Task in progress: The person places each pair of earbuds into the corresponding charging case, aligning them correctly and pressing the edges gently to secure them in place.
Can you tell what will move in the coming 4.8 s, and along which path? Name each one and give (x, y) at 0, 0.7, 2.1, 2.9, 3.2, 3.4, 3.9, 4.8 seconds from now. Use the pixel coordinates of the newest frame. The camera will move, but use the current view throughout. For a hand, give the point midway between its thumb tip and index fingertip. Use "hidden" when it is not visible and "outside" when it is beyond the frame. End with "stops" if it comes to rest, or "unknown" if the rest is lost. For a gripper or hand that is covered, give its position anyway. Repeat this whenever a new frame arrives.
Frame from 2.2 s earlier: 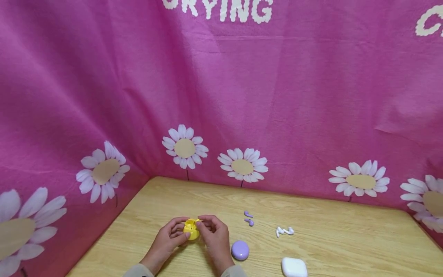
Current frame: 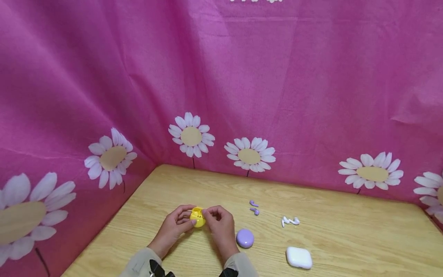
left hand: (200, 210) (201, 208) (198, 209) (196, 217) stops
right hand: (208, 209) (213, 204) (207, 215) (207, 222) stops

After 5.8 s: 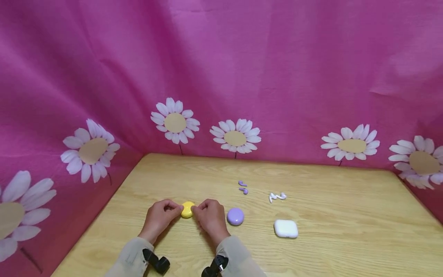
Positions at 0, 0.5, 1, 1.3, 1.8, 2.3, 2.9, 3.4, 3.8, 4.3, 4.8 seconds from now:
left hand: (186, 205) (185, 204) (182, 201) (180, 193) (213, 203) (229, 204) (236, 209) (235, 209) (232, 208) (233, 204) (234, 204)
right hand: (198, 207) (198, 206) (198, 206) (204, 200) (230, 207) (245, 213) (243, 218) (241, 218) (240, 213) (241, 206) (240, 208)

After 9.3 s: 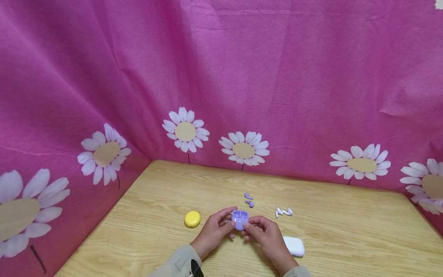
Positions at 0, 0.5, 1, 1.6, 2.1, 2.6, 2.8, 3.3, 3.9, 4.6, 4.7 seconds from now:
right hand: (246, 220) (248, 218) (247, 218) (246, 218) (251, 214) (256, 202) (254, 200) (251, 201) (252, 203) (251, 206) (251, 206)

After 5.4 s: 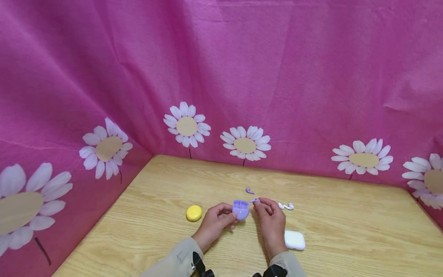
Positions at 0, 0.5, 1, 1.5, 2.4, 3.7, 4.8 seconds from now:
purple earbud: (255, 201) (253, 199) (247, 202) (246, 203) stops
right hand: (259, 197) (257, 195) (251, 197) (249, 198) stops

